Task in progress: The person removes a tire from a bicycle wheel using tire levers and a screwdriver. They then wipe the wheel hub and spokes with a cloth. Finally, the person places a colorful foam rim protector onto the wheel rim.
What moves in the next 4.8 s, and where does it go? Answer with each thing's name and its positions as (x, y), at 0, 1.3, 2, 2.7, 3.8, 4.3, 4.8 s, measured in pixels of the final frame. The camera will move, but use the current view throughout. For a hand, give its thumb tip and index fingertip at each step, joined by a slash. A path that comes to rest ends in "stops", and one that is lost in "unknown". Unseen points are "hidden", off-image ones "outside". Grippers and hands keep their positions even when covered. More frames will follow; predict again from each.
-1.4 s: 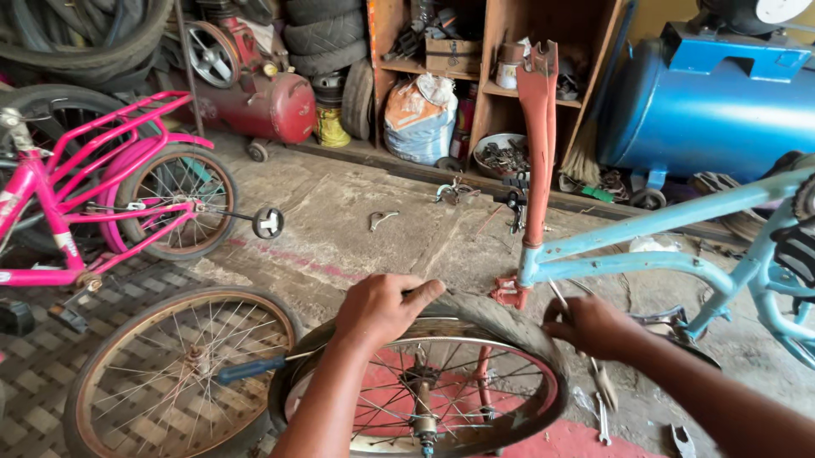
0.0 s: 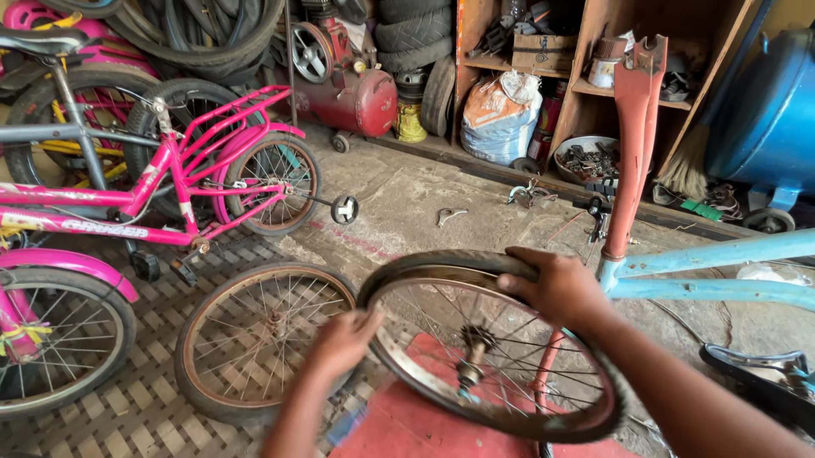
bicycle wheel with silver rim and sprocket: (481, 350) (516, 376) (478, 359) (456, 370) (408, 308) (431, 321) (376, 328)
worn black bicycle tire: (490, 346) (526, 369) (480, 349) (524, 349) (386, 185) stops
left hand: (380, 316)/(377, 338) (586, 361)/(576, 365) (517, 307)/(495, 302) (454, 324)/(453, 316) (431, 274)/(423, 271) (424, 258)/(423, 280) (20, 330)/(36, 334)
right hand: (501, 282)/(515, 251) (544, 249)/(545, 266) (499, 269)/(515, 249) (535, 251)/(556, 239) (503, 232)/(508, 214) (426, 239)/(419, 250) (351, 241)/(341, 240)

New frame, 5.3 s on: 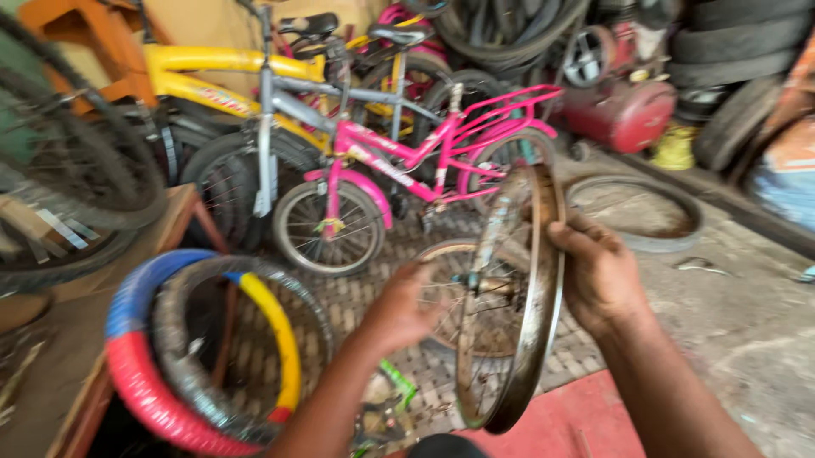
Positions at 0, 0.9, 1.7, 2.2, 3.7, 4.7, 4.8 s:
bicycle wheel with silver rim and sprocket: (509, 295) (601, 304) (638, 321) (644, 318) (724, 374) outside (809, 282)
left hand: (447, 298)/(434, 259) (583, 265)/(528, 261) (597, 262)/(554, 256) (611, 265)/(560, 258) (719, 293)/(715, 296) (677, 294)/(676, 285) (685, 272)/(660, 236)
right hand: (556, 227)/(535, 210) (636, 325)/(638, 349) (673, 319)/(671, 330) (672, 312)/(671, 330) (782, 323)/(785, 323) (790, 288)/outside (795, 284)/outside

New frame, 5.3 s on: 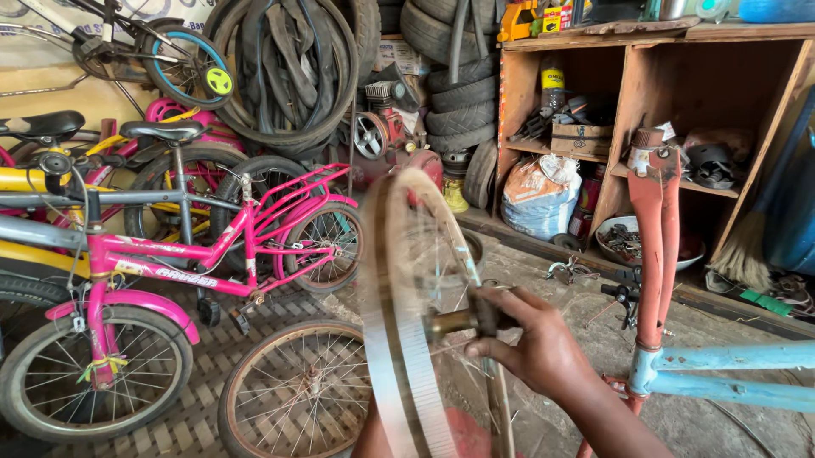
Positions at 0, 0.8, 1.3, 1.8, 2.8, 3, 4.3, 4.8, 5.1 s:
bicycle wheel with silver rim and sprocket: (436, 326) (412, 319) (417, 318) (428, 329) (458, 320) (463, 320) (515, 322) (499, 301) (477, 322)
left hand: (414, 315)/(426, 325) (393, 319)/(404, 327) (454, 356)/(471, 363) (418, 332)/(440, 328) (451, 325)/(455, 318) (447, 329)/(453, 321) (432, 324)/(443, 288) (490, 324)/(475, 333) (487, 334)/(466, 341)
right hand: (476, 348)/(486, 286) (494, 333)/(487, 304) (490, 325)/(487, 315) (495, 293)/(496, 298) (536, 321)/(535, 327) (543, 314)/(539, 324) (611, 273)/(617, 277) (649, 274)/(653, 263) (542, 323)/(559, 315)

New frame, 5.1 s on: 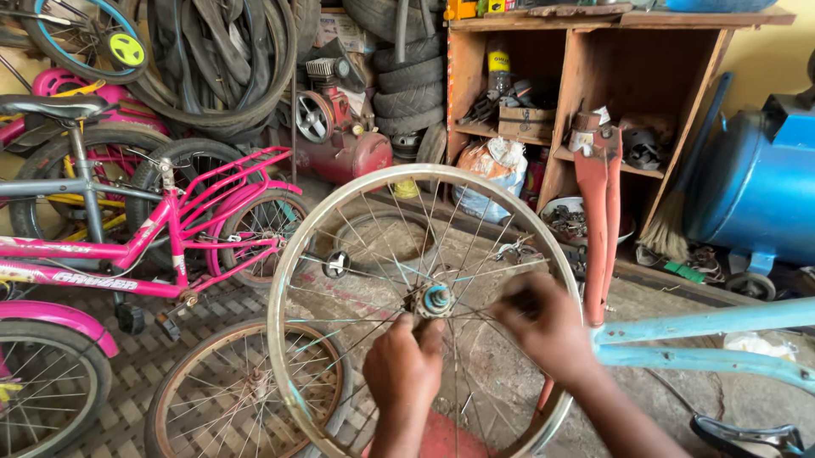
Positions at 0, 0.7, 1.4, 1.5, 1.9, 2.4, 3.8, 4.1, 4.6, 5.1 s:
bicycle wheel with silver rim and sprocket: (427, 312) (393, 303) (406, 303) (403, 304) (403, 307) (449, 306) (302, 312) (169, 351) (157, 371) (341, 307)
left hand: (436, 323)/(416, 332) (428, 324)/(414, 327) (441, 333)/(430, 335) (440, 329)/(427, 333) (435, 328)/(418, 334) (409, 311)/(401, 337) (249, 348)/(280, 330) (88, 420)/(148, 389) (146, 438)/(174, 400) (361, 323)/(364, 352)
right hand: (492, 309)/(508, 300) (477, 293)/(482, 280) (452, 307)/(464, 311) (473, 293)/(479, 295) (534, 283)/(542, 284) (609, 250)/(597, 252) (353, 290)/(353, 299) (251, 314)/(257, 344) (254, 328)/(269, 354) (436, 294)/(450, 303)

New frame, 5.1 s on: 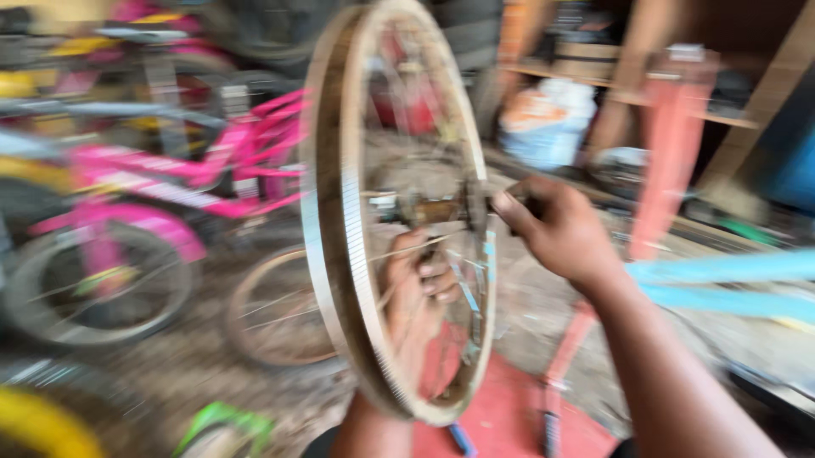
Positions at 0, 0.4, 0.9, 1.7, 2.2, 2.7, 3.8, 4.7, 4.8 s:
bicycle wheel with silver rim and sprocket: (405, 210) (539, 193) (591, 198) outside outside hidden outside (627, 232) (635, 231)
left hand: (422, 226)/(423, 252) (574, 237)/(583, 257) (579, 239)/(603, 253) (788, 261)/outside outside unknown
right hand: (496, 203)/(507, 216) (694, 220)/(704, 215) (715, 202)/(707, 233) outside unknown

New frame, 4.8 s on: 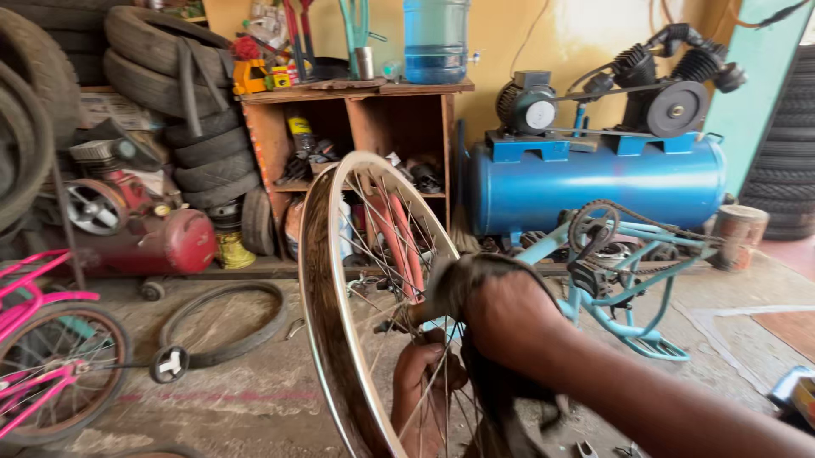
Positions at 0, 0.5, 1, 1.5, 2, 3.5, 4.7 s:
bicycle wheel with silver rim and sprocket: (397, 313) (389, 307) (359, 307) (382, 310) (446, 299) (411, 295) (470, 281)
dark cloth rag: (490, 324) (487, 321) (541, 344) (485, 341) (596, 227) (489, 293) (530, 365)
left hand: (437, 346)/(444, 342) (427, 336)/(427, 339) (400, 340)/(411, 343) (423, 338)/(429, 335) (418, 327)/(404, 315) (270, 267)/(301, 254) (427, 336)/(438, 317)
right hand: (483, 320)/(486, 305) (477, 301)/(463, 282) (500, 271)/(491, 260) (478, 306)/(476, 286) (654, 195)/(642, 196) (445, 299)/(452, 287) (478, 304)/(488, 298)

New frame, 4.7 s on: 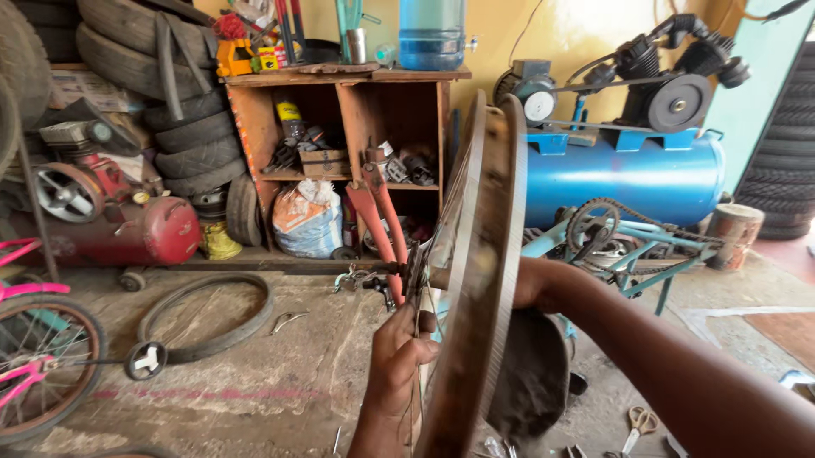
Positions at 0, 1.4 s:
bicycle wheel with silver rim and sprocket: (466, 280) (399, 281)
dark cloth rag: (528, 371) (437, 296)
left hand: (420, 339)/(432, 318) (402, 302)/(425, 302)
right hand: (474, 304)/(484, 297) (460, 342)/(448, 306)

